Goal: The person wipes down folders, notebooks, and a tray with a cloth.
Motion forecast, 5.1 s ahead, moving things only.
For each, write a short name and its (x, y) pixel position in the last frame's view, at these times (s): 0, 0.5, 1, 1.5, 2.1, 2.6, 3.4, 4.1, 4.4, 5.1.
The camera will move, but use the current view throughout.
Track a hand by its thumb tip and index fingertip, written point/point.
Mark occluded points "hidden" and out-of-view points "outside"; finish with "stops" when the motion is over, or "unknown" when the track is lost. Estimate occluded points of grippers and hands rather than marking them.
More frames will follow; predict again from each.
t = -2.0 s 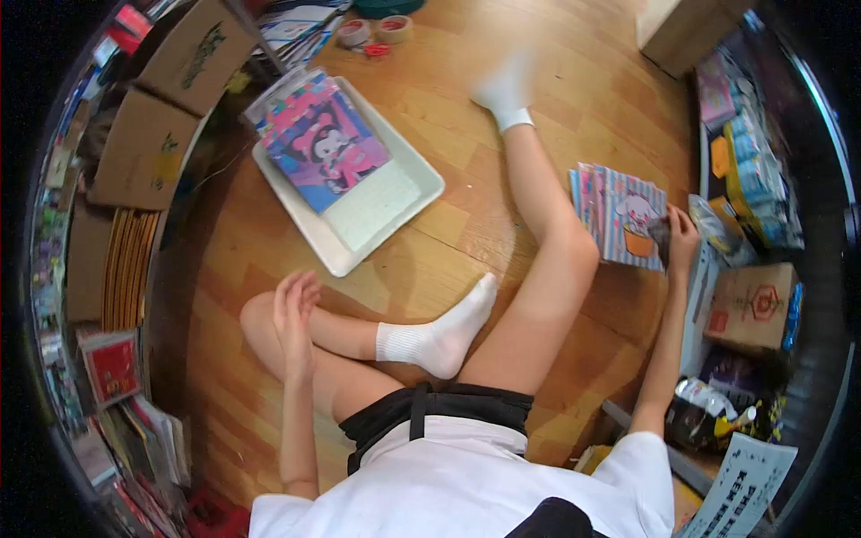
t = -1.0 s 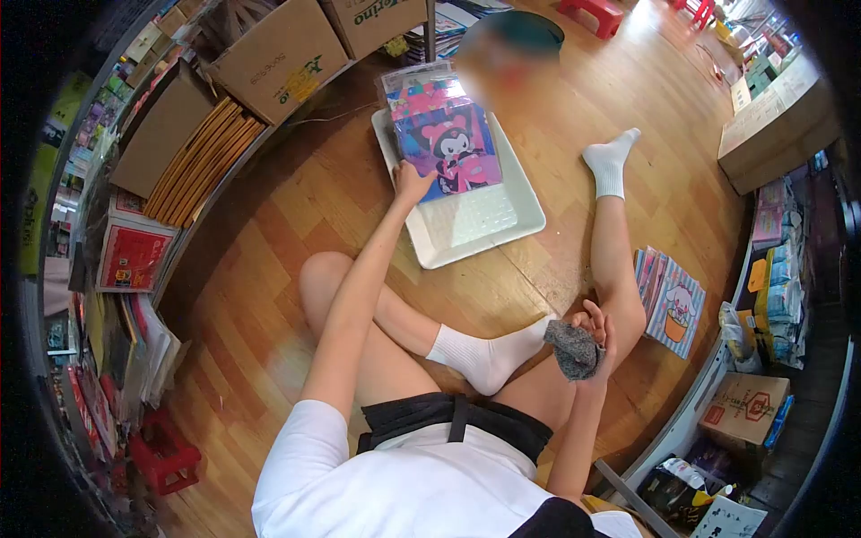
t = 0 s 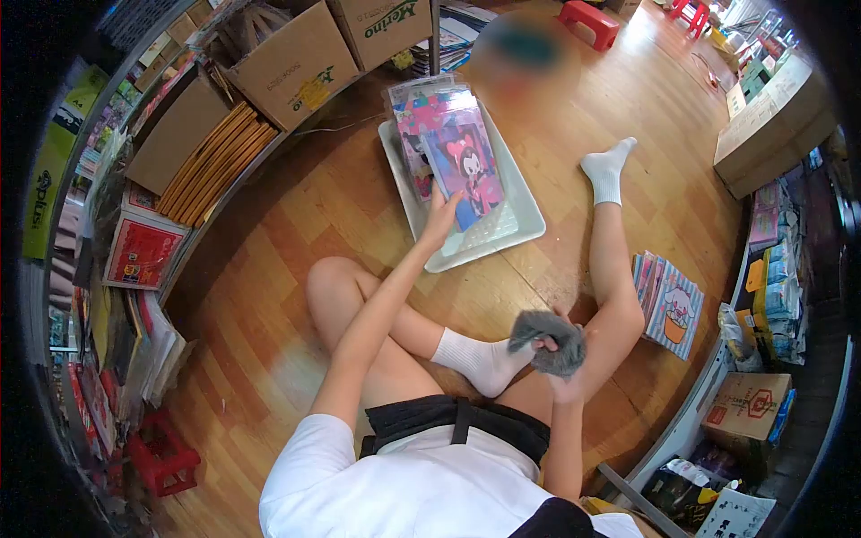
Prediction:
gray cleaning cloth: (549, 340) (579, 285) (507, 275) (474, 289) (465, 280) (473, 311) (468, 296) (482, 320) (524, 239) (598, 321)
purple-blue Kuromi picture kit: (464, 175) (490, 242) (496, 288) (491, 283) (496, 292) (482, 285) (501, 292) (478, 278) (482, 306) (518, 286)
left hand: (461, 189)/(448, 170) (440, 261)/(462, 255) (435, 299)/(474, 292) (427, 297)/(466, 283) (421, 307)/(458, 293) (418, 300)/(461, 289) (435, 310)/(474, 300) (422, 295)/(468, 288) (433, 321)/(469, 318) (477, 306)/(444, 240)
right hand: (593, 328)/(553, 307) (575, 309)/(586, 267) (480, 305)/(493, 255) (460, 334)/(459, 282) (454, 328)/(450, 278) (457, 354)/(452, 306) (450, 342)/(449, 294) (456, 355)/(472, 309) (507, 249)/(529, 217) (587, 309)/(581, 286)

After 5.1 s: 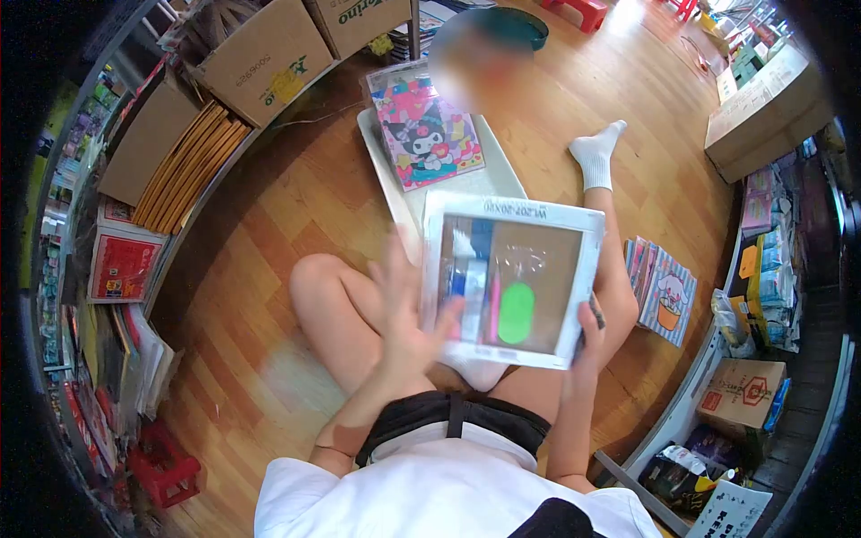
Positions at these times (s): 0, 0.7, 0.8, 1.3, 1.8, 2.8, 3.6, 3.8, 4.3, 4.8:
gray cleaning cloth: (593, 317) (475, 311) (446, 317) (434, 328) (422, 274) (515, 264) (509, 258) (422, 294) (541, 306) (646, 339)
purple-blue Kuromi picture kit: (509, 280) (470, 278) (471, 280) (459, 286) (472, 304) (441, 286) (453, 303) (450, 285) (475, 279) (678, 299)
left hand: (466, 311)/(428, 240) (414, 303)/(462, 287) (408, 302)/(449, 285) (386, 297)/(434, 283) (407, 320)/(418, 298) (369, 297)/(418, 283) (395, 302)/(437, 296) (381, 291)/(423, 278) (416, 290)/(463, 270) (488, 313)/(506, 312)
right hand: (582, 306)/(575, 280) (444, 345)/(458, 295) (422, 357)/(425, 308) (432, 382)/(411, 336) (417, 332)/(403, 275) (495, 295)/(510, 245) (486, 273)/(496, 235) (412, 346)/(404, 297) (526, 327)/(536, 300) (661, 338)/(660, 327)

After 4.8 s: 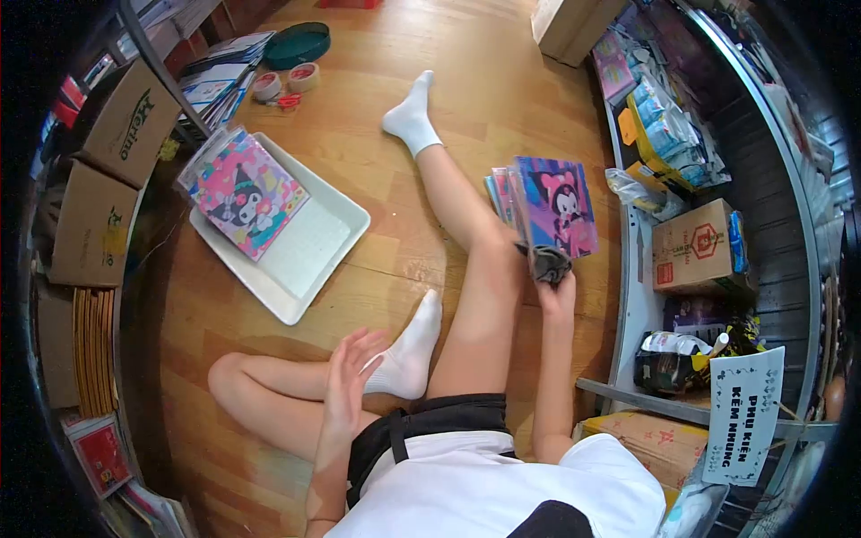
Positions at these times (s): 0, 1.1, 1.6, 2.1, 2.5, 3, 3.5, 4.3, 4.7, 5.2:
gray cleaning cloth: (548, 264) (465, 294) (376, 398) (417, 350) (402, 304) (299, 318) (370, 270) (302, 316) (385, 282) (367, 315)
pink Kuromi picture kit: (249, 198) (249, 198) (246, 196) (254, 200) (259, 199) (370, 292) (303, 315) (348, 314) (321, 324) (302, 328)
left hand: (342, 344)/(366, 330) (226, 246)/(201, 239) (251, 229)/(227, 238) (247, 223)/(242, 219) (228, 236)/(235, 216) (301, 329)/(329, 311) (249, 361)/(283, 323) (285, 350)/(322, 321) (265, 351)/(300, 321) (247, 357)/(276, 328)
right hand: (564, 253)/(555, 245) (465, 255)/(448, 271) (355, 369)/(352, 384) (412, 319)/(399, 332) (423, 282)/(407, 278) (285, 368)/(276, 318) (361, 305)/(353, 245) (314, 368)/(282, 317) (371, 312)/(373, 260) (368, 345)/(350, 299)

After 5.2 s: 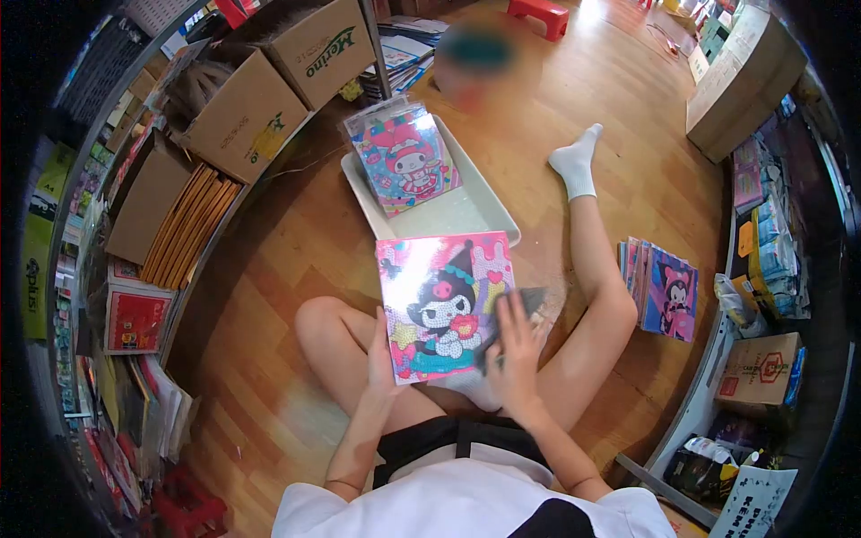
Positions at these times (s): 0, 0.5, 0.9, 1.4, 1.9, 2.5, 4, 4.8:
gray cleaning cloth: (513, 320) (468, 329) (532, 290) (493, 341) (449, 338) (577, 362) (430, 321) (448, 264)
pink Kuromi picture kit: (447, 307) (471, 320) (498, 349) (427, 314) (471, 307) (505, 325) (449, 334) (458, 344)
left hand: (379, 310)/(418, 297) (400, 320)/(440, 308) (450, 349)/(480, 348) (364, 323)/(397, 306) (402, 340)/(457, 319) (436, 326)/(389, 275) (376, 349)/(421, 325) (389, 335)/(439, 322)
right hand: (498, 346)/(506, 301) (456, 368)/(451, 322) (509, 310)/(526, 270) (484, 353)/(499, 313) (411, 384)/(462, 305) (572, 342)/(558, 328) (429, 362)/(415, 313) (452, 295)/(439, 248)

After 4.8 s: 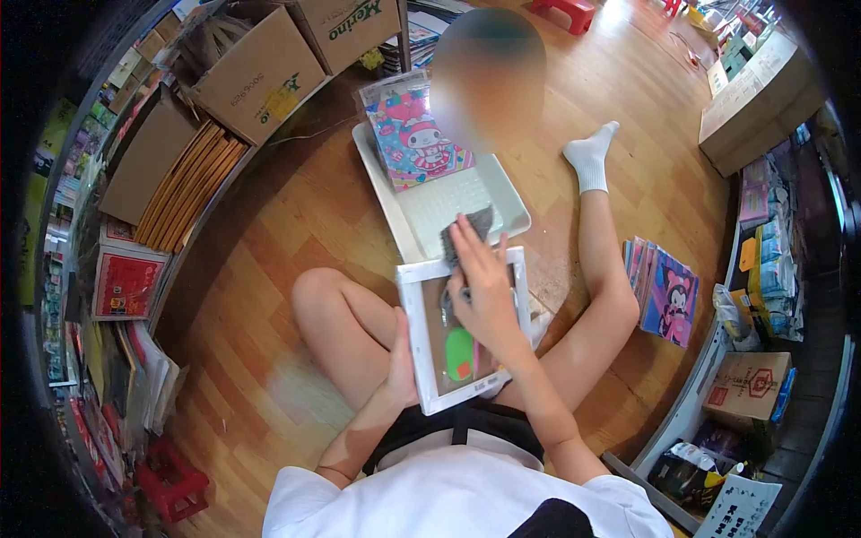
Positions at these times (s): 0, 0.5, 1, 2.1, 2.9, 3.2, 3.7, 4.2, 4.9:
gray cleaning cloth: (465, 242) (437, 302) (476, 318) (512, 327) (653, 339) (655, 364) (591, 330) (546, 331) (580, 312)
pink Kuromi picture kit: (465, 327) (467, 321) (418, 297) (489, 260) (680, 300) (670, 300) stops
My Melody picture kit: (420, 137) (420, 137) (420, 137) (420, 137) (420, 137) (420, 137) (421, 138) (421, 140) (462, 219)
left hand: (397, 312)/(448, 302) (399, 310)/(446, 298) (351, 305)/(390, 280) (374, 312)/(435, 273) (424, 287)/(460, 278) (402, 270)/(421, 262) (403, 154)/(384, 149) (406, 165)/(384, 162) (391, 234)/(417, 222)
right hand: (466, 276)/(459, 225) (436, 349)/(426, 303) (465, 352)/(472, 308) (515, 319)/(533, 294) (681, 333)/(671, 331) (685, 343)/(681, 356) (616, 309)/(603, 302) (566, 306)/(550, 306) (622, 312)/(600, 279)

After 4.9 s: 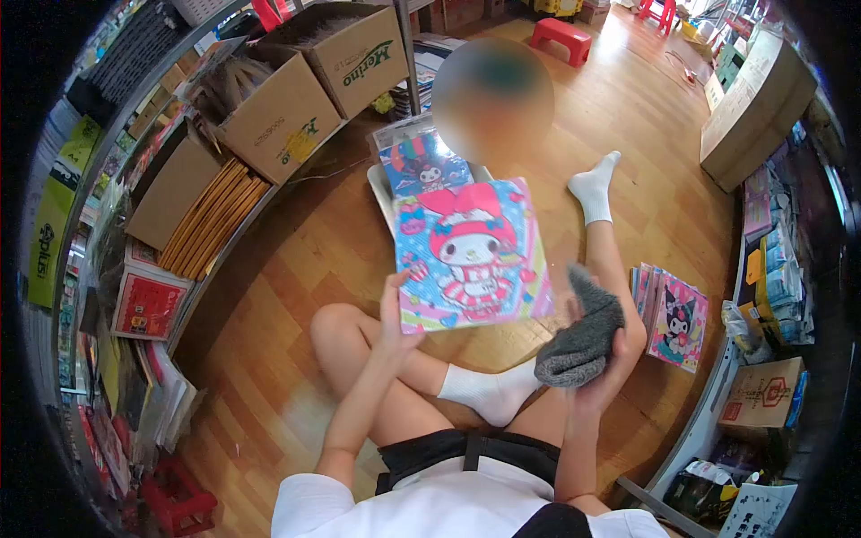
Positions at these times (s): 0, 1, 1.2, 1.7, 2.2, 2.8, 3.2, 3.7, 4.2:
gray cleaning cloth: (581, 336) (450, 346) (506, 287) (494, 323) (447, 310) (439, 331) (485, 317) (562, 363) (550, 312)
My Melody picture kit: (471, 256) (475, 299) (484, 319) (459, 318) (462, 326) (445, 298) (471, 312) (510, 309) (479, 333)
left hand: (405, 270)/(429, 259) (409, 315)/(457, 299) (424, 323)/(467, 314) (398, 324)/(440, 311) (397, 336)/(430, 322) (379, 320)/(413, 302) (426, 328)/(459, 316) (482, 345)/(465, 297) (428, 334)/(465, 328)
right hand: (621, 334)/(599, 305) (433, 378)/(429, 336) (482, 317)/(497, 273) (477, 349)/(485, 311) (445, 340)/(443, 301) (433, 368)/(431, 329) (461, 338)/(495, 291) (560, 321)/(549, 320) (541, 319)/(550, 293)

